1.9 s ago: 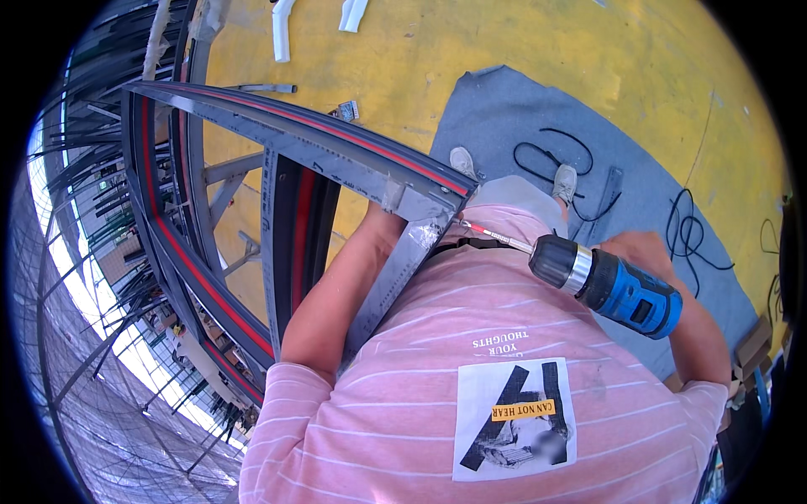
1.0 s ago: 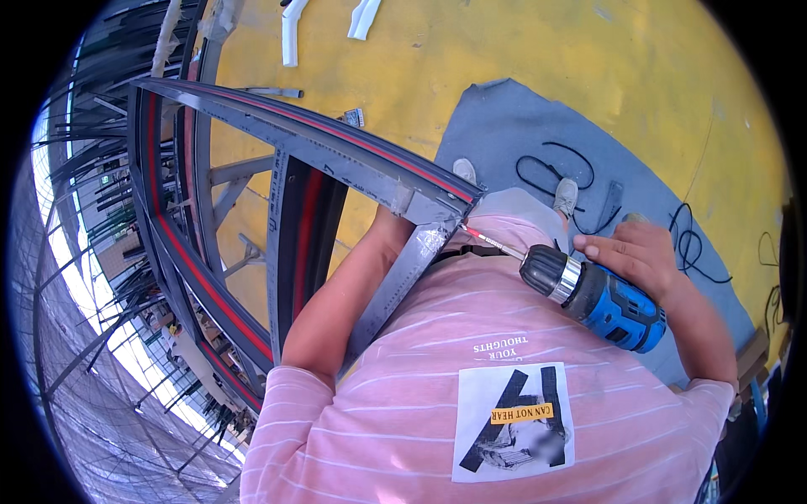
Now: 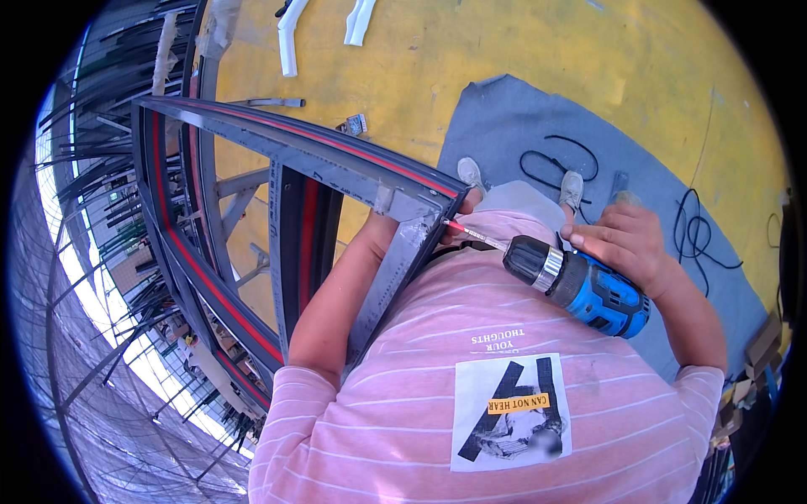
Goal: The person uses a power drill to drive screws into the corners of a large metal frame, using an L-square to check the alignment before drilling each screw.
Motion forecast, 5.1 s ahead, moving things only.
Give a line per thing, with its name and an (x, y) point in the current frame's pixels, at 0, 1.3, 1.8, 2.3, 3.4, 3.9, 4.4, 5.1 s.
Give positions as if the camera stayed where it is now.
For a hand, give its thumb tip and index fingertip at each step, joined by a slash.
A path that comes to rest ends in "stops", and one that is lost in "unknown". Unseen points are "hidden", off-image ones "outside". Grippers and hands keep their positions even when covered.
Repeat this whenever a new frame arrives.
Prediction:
blue cordless drill: (585, 287) (578, 306) (603, 287) (619, 258) (617, 93) (522, 69) (547, 168) (539, 154)
large gray metal frame with red stripe: (300, 149) (303, 157) (300, 141) (293, 148) (326, 323) (330, 357) stops
left hand: (436, 177)/(463, 194) (269, 157)/(305, 155) (265, 172)/(261, 165) (429, 243)/(416, 193) (463, 233)/(420, 225) (434, 254)/(420, 278) (427, 201)/(462, 222) (422, 209)/(460, 216)
right hand: (593, 255)/(577, 238) (572, 286)/(564, 265) (575, 288)/(574, 269) (607, 273)/(608, 227) (641, 139)/(587, 100) (565, 76)/(515, 73) (514, 201)/(487, 192) (498, 186)/(472, 183)

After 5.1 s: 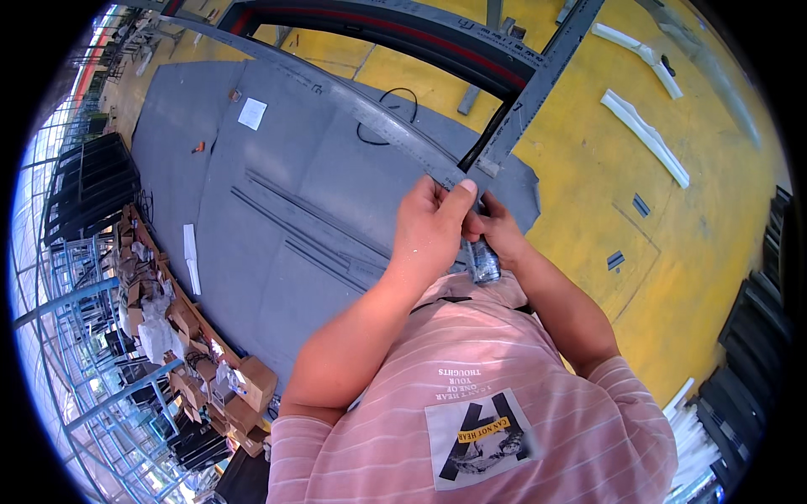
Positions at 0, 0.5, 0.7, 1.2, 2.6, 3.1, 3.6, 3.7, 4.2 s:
blue cordless drill: (483, 252) (560, 296) (574, 338) hidden (491, 228) (388, 141) (255, 59) (247, 57) (260, 64)
left hand: (468, 177)/(456, 202) (435, 173)/(443, 194) (454, 206)/(444, 187) (400, 178)/(412, 170) (283, 190)/(295, 193) (227, 213)/(232, 214) (243, 222)/(246, 224) (226, 196)/(228, 197) (145, 71)/(148, 70)
right hand: (463, 216)/(463, 187) (556, 304)/(571, 286) (570, 345)/(585, 329) (539, 349)/(552, 337) (475, 245)/(495, 242) (375, 157)/(397, 157) (252, 63)/(262, 59) (243, 62)/(253, 56) (252, 72)/(263, 70)

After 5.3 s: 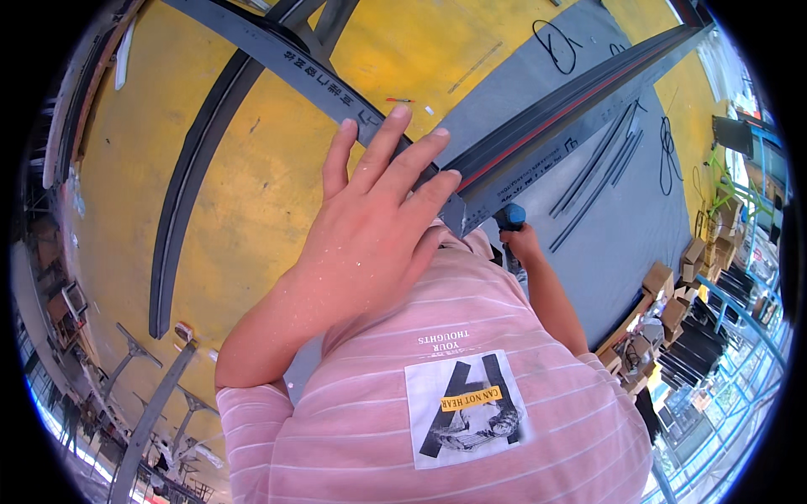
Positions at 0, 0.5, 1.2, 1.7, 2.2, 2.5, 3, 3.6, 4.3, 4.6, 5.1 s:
blue cordless drill: (511, 222) (496, 272) (494, 238) (536, 230) (489, 244) (478, 248) (442, 288) (340, 339) (412, 349) (409, 346) (402, 344)
large gray metal frame with red stripe: (555, 126) (532, 133) (533, 132) (502, 147) (519, 145) (516, 148) (526, 146) (535, 184) (526, 109) (540, 101) (549, 101)
left hand: (426, 230)/(444, 185) (449, 214)/(433, 182) (439, 189)/(438, 172) (403, 185)/(403, 136) (430, 177)/(414, 137) (432, 176)/(419, 131) (438, 187)/(446, 142) (407, 180)/(419, 183) (476, 121)/(504, 149) (473, 121)/(502, 149) (469, 120)/(500, 146)
right hand: (504, 235)/(507, 230) (489, 289)/(491, 284) (490, 253)/(493, 244) (509, 251)/(523, 229) (443, 256)/(503, 228) (432, 268)/(487, 233) (418, 294)/(427, 288) (328, 338)/(330, 342) (398, 354)/(404, 350) (395, 354)/(401, 350) (389, 350)/(396, 347)

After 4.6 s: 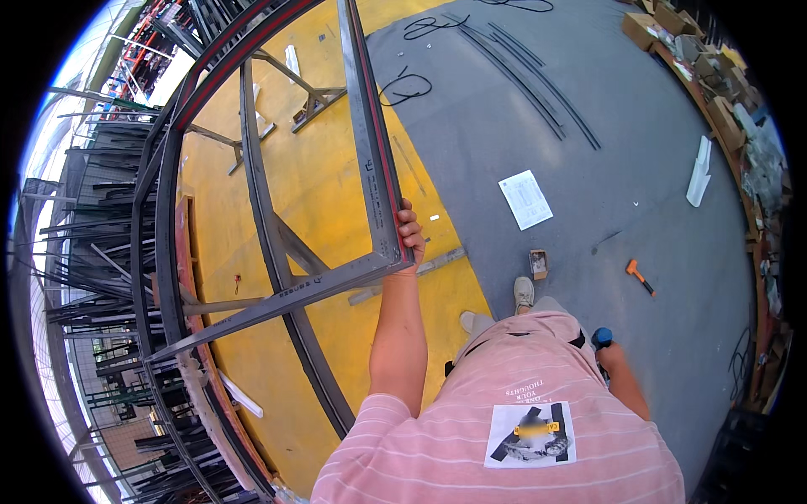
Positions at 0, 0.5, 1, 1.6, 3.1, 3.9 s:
blue cordless drill: (603, 340) (599, 346) (632, 282) (657, 211) (445, 241) (449, 244)
large gray metal frame with red stripe: (375, 164) (381, 154) (375, 176) (362, 213) (398, 225) (397, 225)
left hand: (383, 212)/(407, 198) (385, 213)/(411, 196) (382, 221)/(401, 202) (376, 282)/(391, 264) (309, 293)/(310, 257) (312, 290)/(314, 256)
right hand: (599, 358)/(604, 350) (594, 360)/(599, 353) (597, 368)/(599, 366) (657, 222)/(655, 221) (441, 268)/(443, 248) (445, 274)/(441, 251)

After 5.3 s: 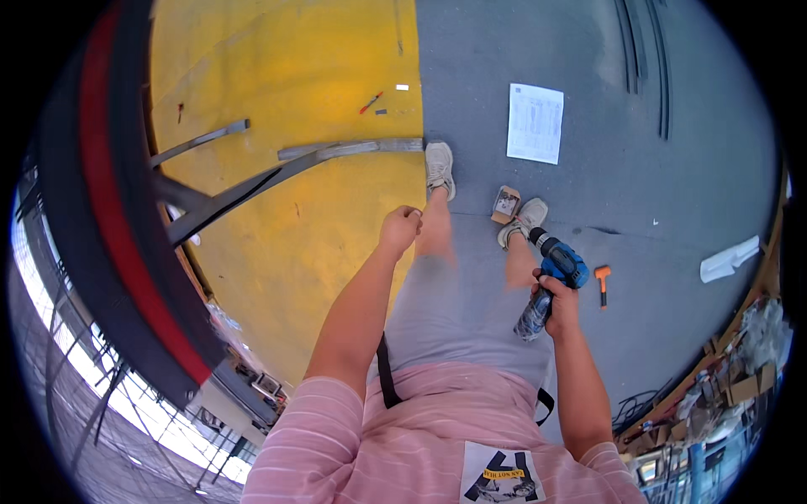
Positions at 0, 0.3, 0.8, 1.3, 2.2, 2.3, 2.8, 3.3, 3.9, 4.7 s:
blue cordless drill: (560, 265) (556, 225) (565, 219) (557, 219) (550, 215) (549, 214) (540, 203) (518, 180) (521, 181) (645, 320)
small flat metal plate: (402, 87) (402, 87) (402, 87) (402, 87) (402, 87) (402, 87) (402, 87) (398, 84) (454, 136) (474, 292)
left hand: (415, 214)/(418, 217) (493, 196)/(489, 196) (504, 201)/(503, 205) (501, 207)/(501, 208) (509, 208)/(505, 212) (510, 208)/(507, 210) (430, 116)/(432, 119) (395, 82)/(384, 82) (455, 137)/(456, 143) (492, 300)/(504, 279)
right hand: (541, 278)/(543, 267) (540, 226)/(544, 223) (548, 222)/(552, 217) (543, 220)/(545, 213) (536, 218)/(537, 215) (535, 218)/(536, 215) (525, 207)/(529, 205) (505, 186)/(509, 184) (505, 191)/(514, 179) (626, 347)/(630, 320)

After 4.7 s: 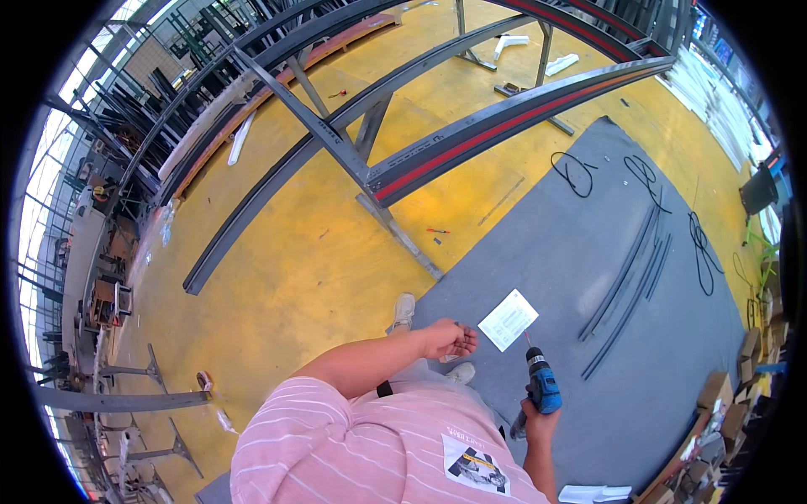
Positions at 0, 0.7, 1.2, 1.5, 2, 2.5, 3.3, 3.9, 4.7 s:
blue cordless drill: (542, 387) (466, 313) (456, 311) (454, 314) (444, 272) (437, 268) (443, 263) (442, 275) (433, 278)
small flat metal plate: (459, 328) (394, 281) (389, 228) (381, 213) stops
left hand: (465, 338)/(475, 333) (397, 278)/(402, 291) (385, 236)/(385, 242) (384, 213)/(375, 217) (389, 209)/(381, 209) (379, 238)/(388, 238) (390, 207)/(396, 207) stops
right hand: (525, 403)/(533, 386) (450, 336)/(459, 331) (439, 333)/(458, 307) (441, 335)/(458, 306) (426, 292)/(433, 279) (422, 288)/(424, 266) (428, 285)/(431, 263) (426, 297)/(430, 274) (417, 295)/(425, 286)

